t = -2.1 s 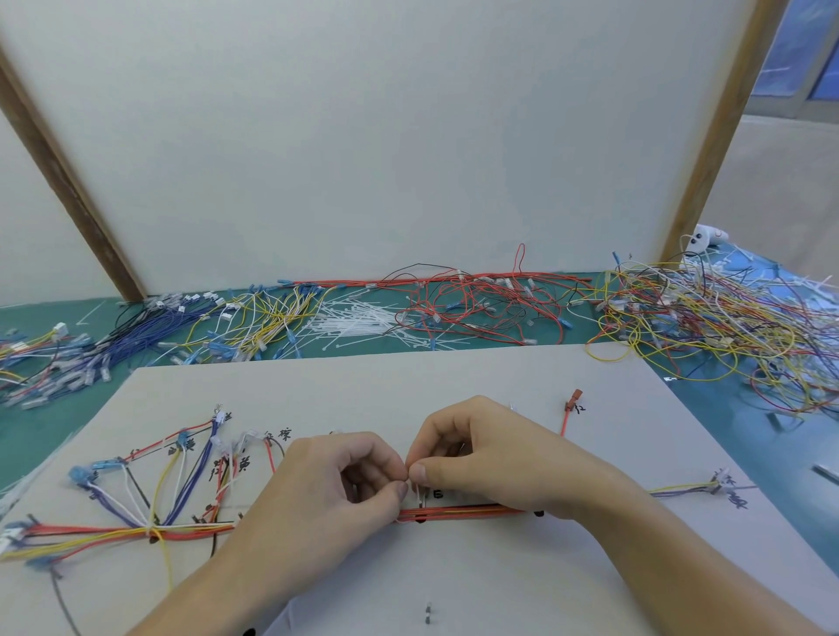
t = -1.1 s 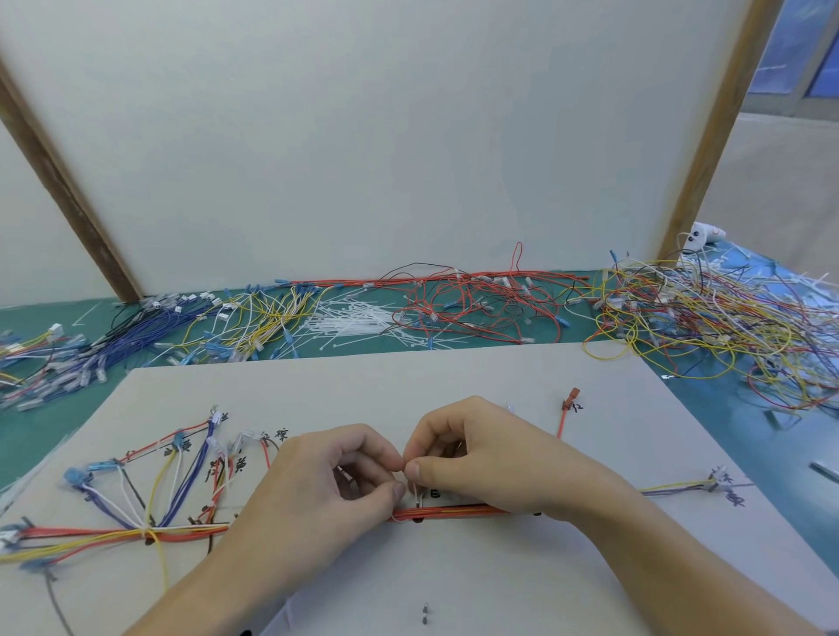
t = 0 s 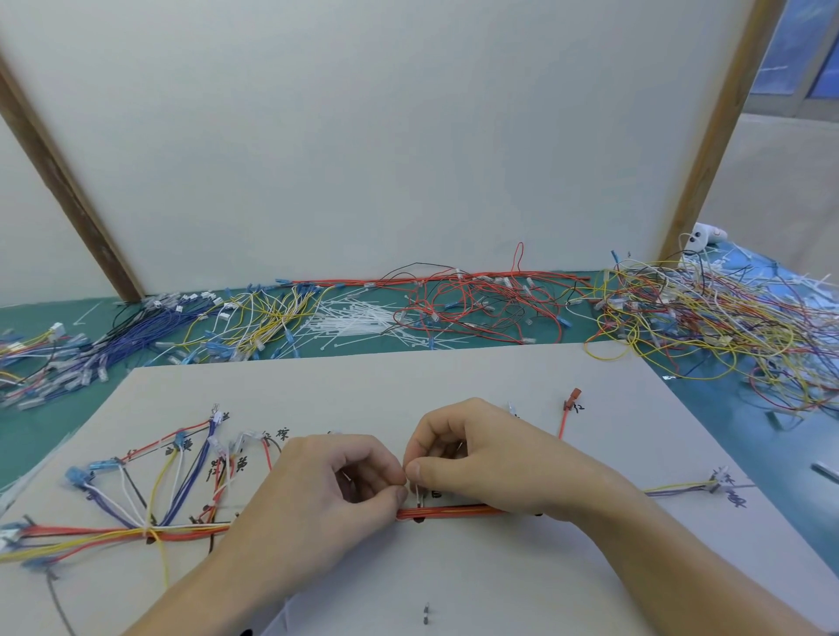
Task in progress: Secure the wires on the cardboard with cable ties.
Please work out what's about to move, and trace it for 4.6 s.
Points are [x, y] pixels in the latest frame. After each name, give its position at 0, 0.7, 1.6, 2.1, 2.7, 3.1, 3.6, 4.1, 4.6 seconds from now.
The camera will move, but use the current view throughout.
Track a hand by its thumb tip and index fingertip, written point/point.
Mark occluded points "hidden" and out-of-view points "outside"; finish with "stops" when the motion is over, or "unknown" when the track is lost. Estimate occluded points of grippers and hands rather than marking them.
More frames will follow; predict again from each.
right hand: [409, 466]/[410, 474] [410, 469]/[410, 474] [413, 469]/[412, 482] [414, 465]/[413, 478] [411, 469]/[412, 478] [410, 471]/[414, 477] [412, 476]/[414, 480] [415, 479]/[414, 481] [416, 483]/[412, 483]

